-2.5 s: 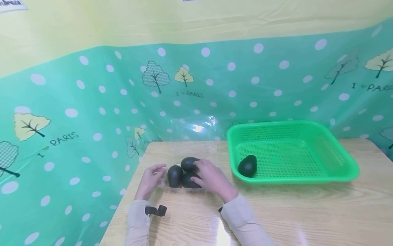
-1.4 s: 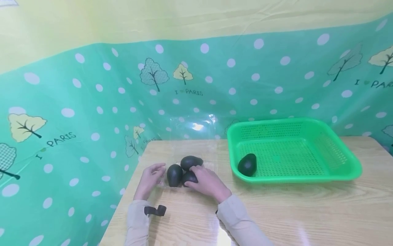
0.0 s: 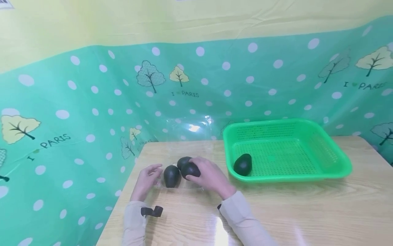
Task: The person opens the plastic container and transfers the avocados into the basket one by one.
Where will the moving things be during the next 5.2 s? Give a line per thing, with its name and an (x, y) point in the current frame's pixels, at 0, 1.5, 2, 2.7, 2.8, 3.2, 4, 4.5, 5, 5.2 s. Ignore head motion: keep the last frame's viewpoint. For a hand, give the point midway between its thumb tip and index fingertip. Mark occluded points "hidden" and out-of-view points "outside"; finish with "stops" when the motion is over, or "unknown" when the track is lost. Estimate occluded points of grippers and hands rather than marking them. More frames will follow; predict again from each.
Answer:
dark avocado: (191, 171) (215, 151) (222, 146) (232, 144) (233, 144) (236, 144) (238, 148) (238, 152) (238, 155) (238, 156)
right hand: (186, 171) (209, 149) (216, 145) (227, 142) (228, 142) (233, 142) (235, 146) (236, 151) stops

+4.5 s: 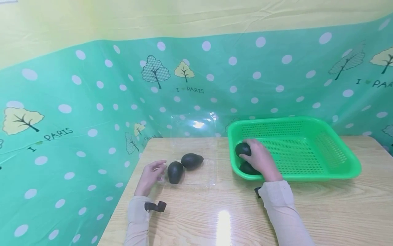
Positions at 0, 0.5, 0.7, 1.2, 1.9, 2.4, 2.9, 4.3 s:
dark avocado: (243, 150) (243, 153) (243, 154) (244, 154) (247, 155) stops
right hand: (240, 149) (240, 151) (241, 151) (240, 151) (230, 145) (218, 146) (207, 151) (190, 161)

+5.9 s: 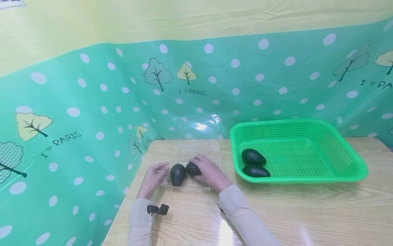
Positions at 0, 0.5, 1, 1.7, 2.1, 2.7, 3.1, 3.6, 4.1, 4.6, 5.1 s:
dark avocado: (193, 169) (194, 165) (196, 163) (208, 159) (214, 158) (222, 156) (226, 155) (231, 154) (238, 153) (247, 152) (255, 153)
right hand: (190, 171) (189, 166) (191, 164) (203, 159) (210, 158) (217, 156) (221, 155) (227, 154) (233, 153) (242, 151) (250, 151)

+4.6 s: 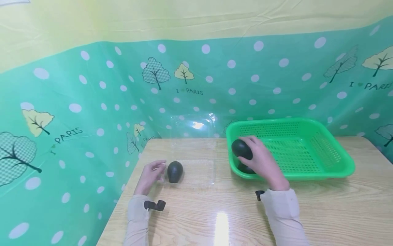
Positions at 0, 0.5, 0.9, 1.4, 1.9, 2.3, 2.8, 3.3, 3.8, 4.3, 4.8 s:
dark avocado: (242, 150) (250, 150) (255, 151) (260, 150) (263, 153) (264, 155) (266, 159) (265, 160) (266, 161) stops
right hand: (238, 149) (246, 149) (251, 150) (257, 151) (260, 154) (261, 156) (262, 159) (262, 162) (263, 161) (261, 158) (255, 153)

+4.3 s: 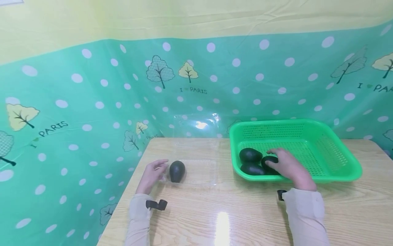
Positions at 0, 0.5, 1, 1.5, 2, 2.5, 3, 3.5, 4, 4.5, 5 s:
right hand: (264, 159) (259, 154) (244, 150) (232, 150) (221, 153) (212, 154) (202, 157) (193, 160) (185, 163) (183, 166) (177, 165)

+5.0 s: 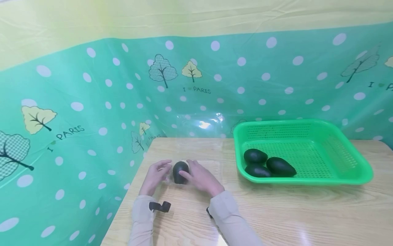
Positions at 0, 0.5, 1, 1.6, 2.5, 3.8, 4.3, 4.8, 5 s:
dark avocado: (181, 172) (181, 172) (180, 171) (180, 171) (180, 169) (190, 160) (198, 156) (205, 154) (208, 153)
right hand: (181, 166) (178, 167) (177, 168) (177, 169) (176, 169) (185, 160) (194, 156) (201, 154) (204, 153)

